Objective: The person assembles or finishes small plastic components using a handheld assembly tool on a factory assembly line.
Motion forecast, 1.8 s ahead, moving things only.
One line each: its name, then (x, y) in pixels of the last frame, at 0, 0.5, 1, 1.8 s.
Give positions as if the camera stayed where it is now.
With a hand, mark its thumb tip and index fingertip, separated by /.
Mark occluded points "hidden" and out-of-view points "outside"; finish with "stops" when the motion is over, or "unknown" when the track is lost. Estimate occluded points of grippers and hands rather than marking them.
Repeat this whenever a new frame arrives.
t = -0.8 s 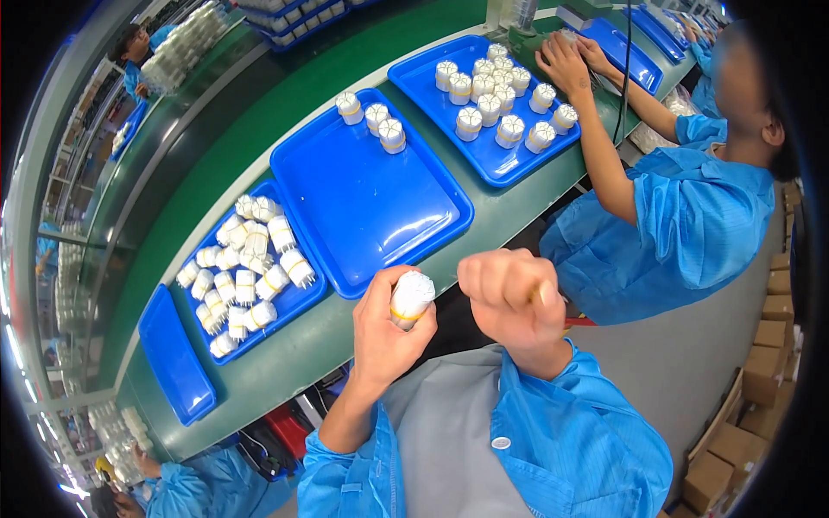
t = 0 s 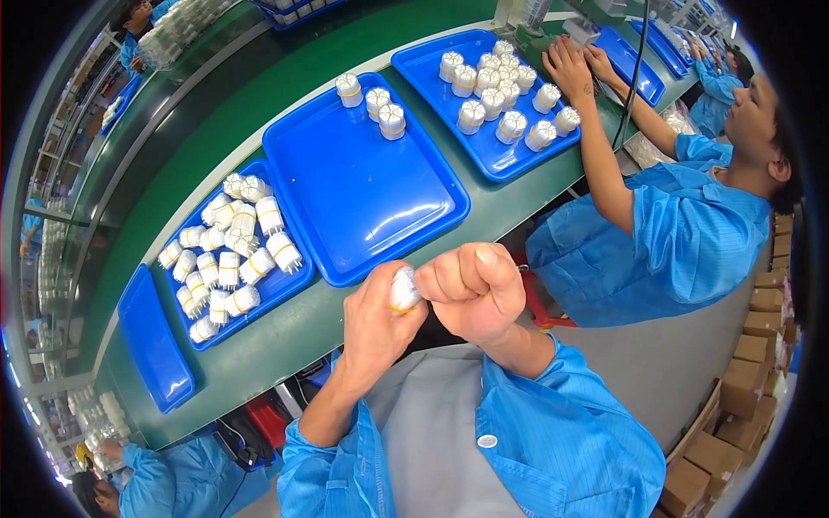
right hand: (491, 248)/(484, 293) (527, 278)/(503, 307) (483, 236)/(478, 282) (505, 274)/(488, 309)

